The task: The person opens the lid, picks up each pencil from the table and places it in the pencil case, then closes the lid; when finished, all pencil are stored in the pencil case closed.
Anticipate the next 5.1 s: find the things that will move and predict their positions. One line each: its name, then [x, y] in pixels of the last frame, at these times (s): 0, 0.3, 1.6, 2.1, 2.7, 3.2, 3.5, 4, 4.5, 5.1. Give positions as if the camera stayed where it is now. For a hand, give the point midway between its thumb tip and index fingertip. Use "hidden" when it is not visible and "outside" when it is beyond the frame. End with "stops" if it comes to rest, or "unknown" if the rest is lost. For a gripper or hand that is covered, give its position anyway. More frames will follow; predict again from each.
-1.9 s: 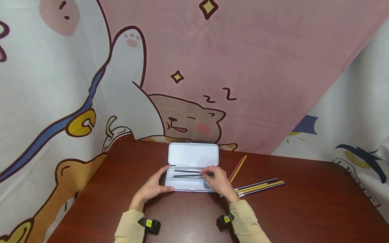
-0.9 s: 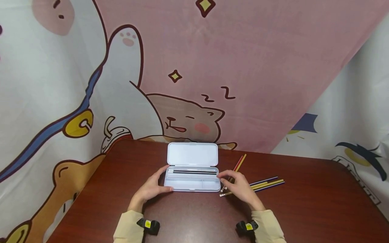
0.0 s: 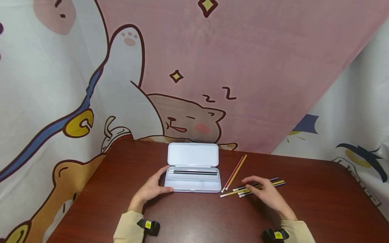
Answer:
dark blue pencil: [249, 194] [249, 194] [249, 194] [258, 190] [257, 193] [255, 195] [254, 196] [250, 196] [241, 192] [226, 182]
right hand: [248, 184] [256, 185] [284, 184] [284, 181] [283, 188] [280, 193] [280, 196] [275, 195] [265, 193] [251, 185]

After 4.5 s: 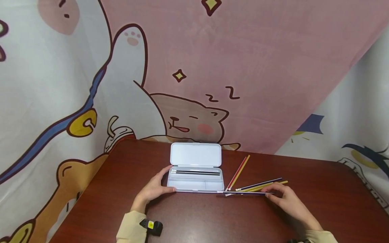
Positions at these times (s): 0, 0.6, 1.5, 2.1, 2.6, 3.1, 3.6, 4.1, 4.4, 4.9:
dark blue pencil: [244, 192] [230, 183] [213, 180] [202, 177] [196, 176] stops
right hand: [268, 194] [254, 186] [235, 180] [224, 177] [219, 175] [225, 177] [243, 179] [261, 182] [269, 183] [278, 184]

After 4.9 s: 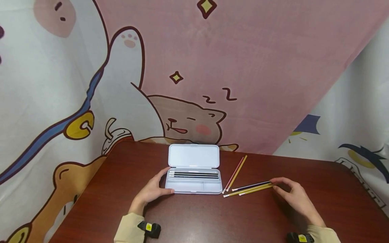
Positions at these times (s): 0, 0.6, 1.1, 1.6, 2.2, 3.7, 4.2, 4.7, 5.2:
yellow pencil: [261, 188] [262, 190] [265, 198] [262, 200] [256, 199] [217, 180] [199, 176] [193, 178] [193, 178]
right hand: [276, 184] [281, 187] [281, 191] [279, 196] [273, 195] [234, 181] [216, 177] [208, 176] [220, 176]

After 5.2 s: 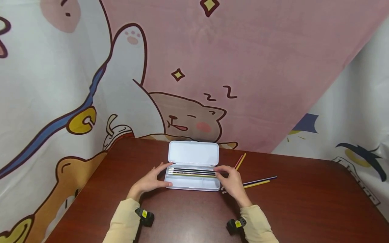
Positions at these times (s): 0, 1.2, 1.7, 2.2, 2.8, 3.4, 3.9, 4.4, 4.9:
yellow pencil: [250, 186] [250, 186] [250, 186] [249, 188] [250, 192] [246, 185] [236, 178] [221, 174] [203, 172]
right hand: [220, 172] [256, 178] [262, 180] [265, 185] [265, 191] [260, 187] [251, 180] [237, 177] [219, 175]

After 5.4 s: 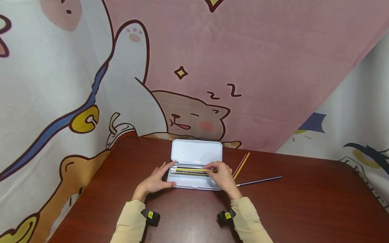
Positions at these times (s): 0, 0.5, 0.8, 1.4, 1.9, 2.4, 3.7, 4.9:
dark blue pencil: [259, 181] [259, 181] [259, 181] [259, 181] [259, 181] [259, 181] [260, 183] [246, 178]
right hand: [210, 171] [210, 172] [218, 173] [240, 175] [254, 175] [268, 176] [273, 183] [262, 182]

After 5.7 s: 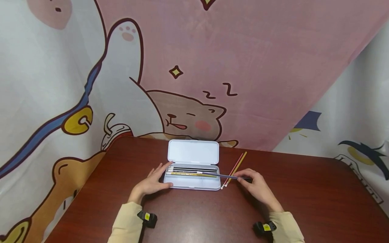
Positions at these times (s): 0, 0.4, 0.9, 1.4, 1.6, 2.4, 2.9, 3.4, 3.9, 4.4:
dark blue pencil: [227, 176] [217, 172] [201, 170] [193, 171] stops
right hand: [241, 178] [233, 175] [219, 173] [208, 173] [208, 172] [224, 170] [241, 167] [247, 163] [247, 160] [246, 164]

